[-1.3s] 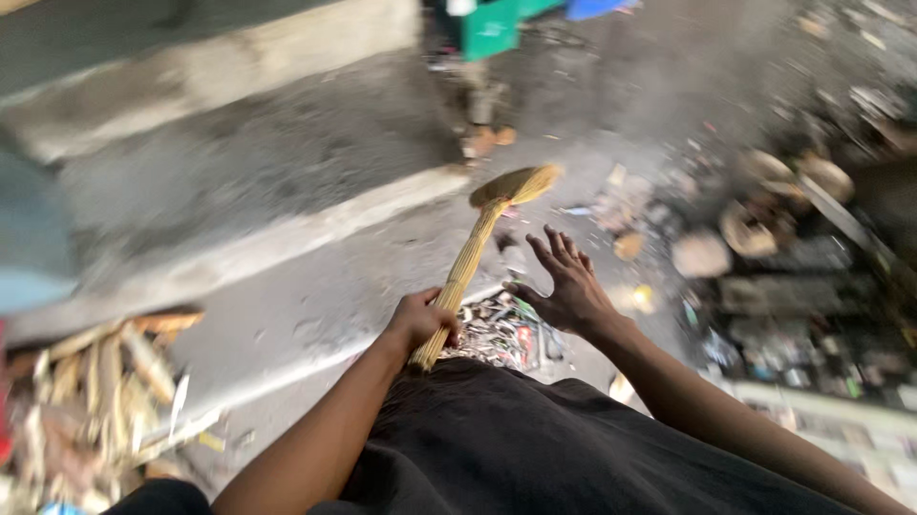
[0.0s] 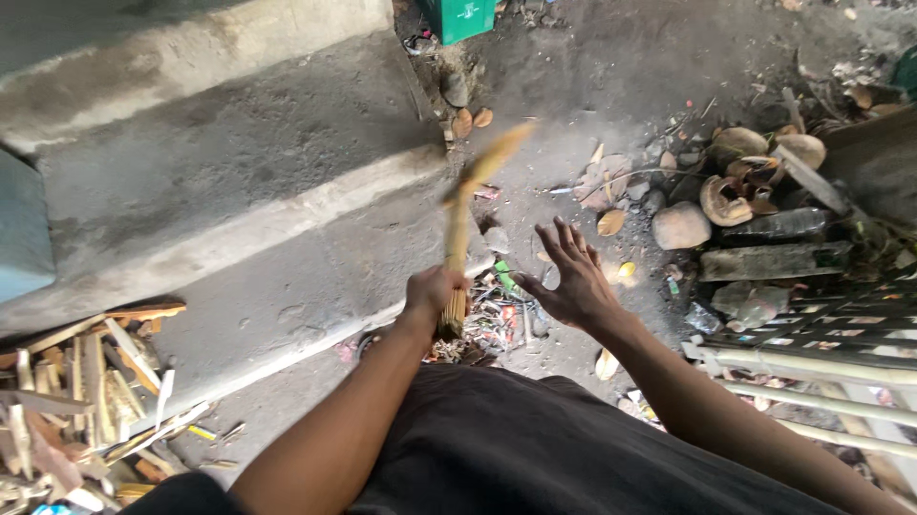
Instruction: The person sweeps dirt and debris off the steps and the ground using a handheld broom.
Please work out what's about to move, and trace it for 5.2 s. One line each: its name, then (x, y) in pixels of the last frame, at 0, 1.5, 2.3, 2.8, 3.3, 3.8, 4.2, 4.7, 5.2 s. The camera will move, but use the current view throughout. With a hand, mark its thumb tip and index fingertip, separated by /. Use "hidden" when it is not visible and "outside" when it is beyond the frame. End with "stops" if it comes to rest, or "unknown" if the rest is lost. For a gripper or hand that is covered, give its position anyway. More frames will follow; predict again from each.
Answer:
straw hand broom: (458, 226) (472, 351) (411, 340) (81, 467) (302, 260) (14, 60) outside outside outside
left hand: (471, 281)/(469, 281) (409, 410)/(429, 383) (343, 404)/(355, 395) (160, 375)/(171, 378) (277, 268)/(290, 276) (102, 183)/(95, 150) outside outside (85, 67)/(86, 69)
right hand: (514, 281)/(537, 224) (528, 326)/(560, 270) (425, 356)/(443, 287) (288, 350)/(290, 273) (303, 242)/(306, 171) (262, 138)/(266, 65) (188, 75)/(192, 6) outside outside

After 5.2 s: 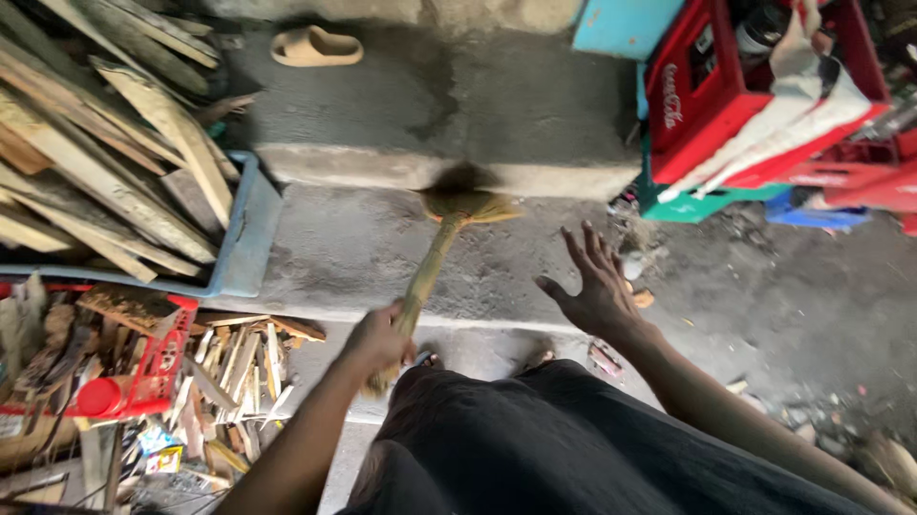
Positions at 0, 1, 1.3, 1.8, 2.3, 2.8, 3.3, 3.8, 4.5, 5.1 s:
straw hand broom: (437, 255) (502, 260) (360, 234) (377, 249) (374, 260) (421, 237) (640, 254) (552, 244) (602, 242) (547, 293)
left hand: (412, 342)/(405, 316) (467, 356)/(464, 298) (370, 342)/(353, 292) (387, 296)/(388, 299) (326, 360)/(323, 318) (435, 282)/(429, 282) (571, 317)/(586, 276) (560, 296)/(558, 293) (520, 308)/(539, 269) (445, 280)/(496, 266)
right hand: (538, 283)/(564, 226) (569, 257)/(596, 196) (560, 257)/(584, 194) (556, 272)/(582, 208) (526, 279)/(553, 216) (574, 306)/(622, 255) (655, 323)/(714, 279) (682, 332)/(738, 293) (690, 346)/(759, 317) (610, 381)/(683, 373)

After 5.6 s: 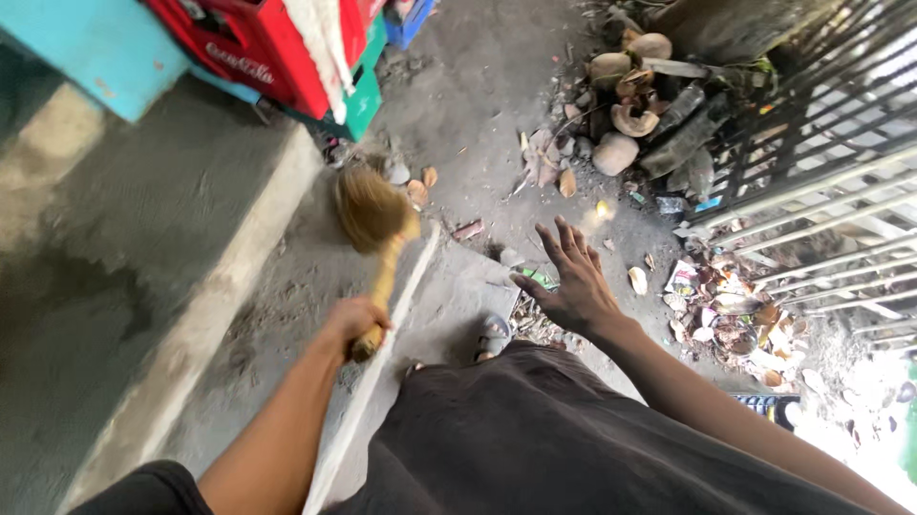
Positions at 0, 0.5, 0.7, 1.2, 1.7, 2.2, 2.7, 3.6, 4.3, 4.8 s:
straw hand broom: (387, 257) (496, 227) (433, 230) (531, 182) (568, 205) (701, 280) (660, 305) (251, 157) outside outside
left hand: (390, 320)/(388, 308) (444, 325)/(442, 284) (437, 288)/(434, 266) (499, 257)/(486, 230) (543, 224)/(538, 230) (659, 284)/(646, 284) (600, 312)/(610, 284) (217, 218)/(238, 199) outside outside
right hand: (517, 280)/(542, 224) (564, 253)/(585, 197) (562, 228)/(581, 172) (602, 186)/(624, 137) (712, 266)/(764, 237) (733, 392)/(799, 399) (682, 370)/(743, 366) (337, 231)/(344, 154) (85, 185)/(39, 101) outside

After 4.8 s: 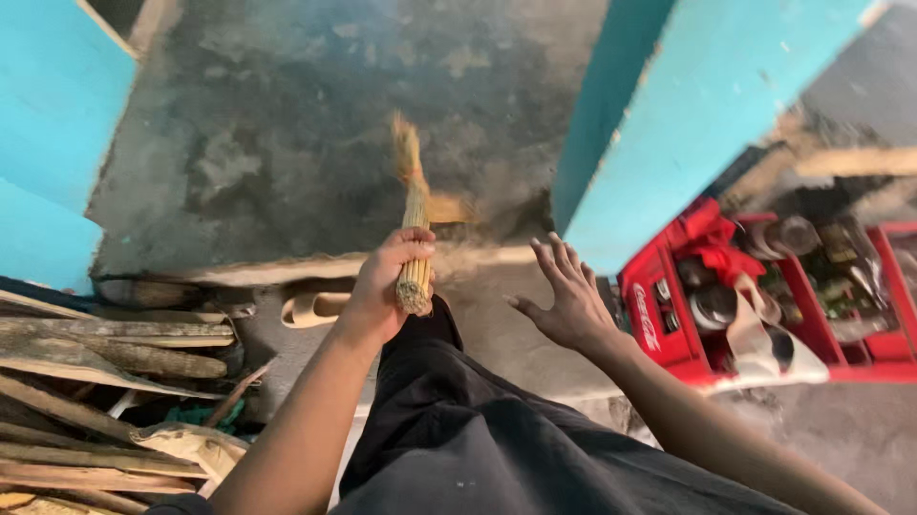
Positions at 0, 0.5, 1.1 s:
straw hand broom: (415, 212) (349, 172) (182, 179)
left hand: (425, 244)/(426, 234) (354, 181)/(358, 176) (151, 155)/(176, 164)
right hand: (511, 301)/(536, 238) (450, 242)/(463, 183) (293, 183)/(294, 114)

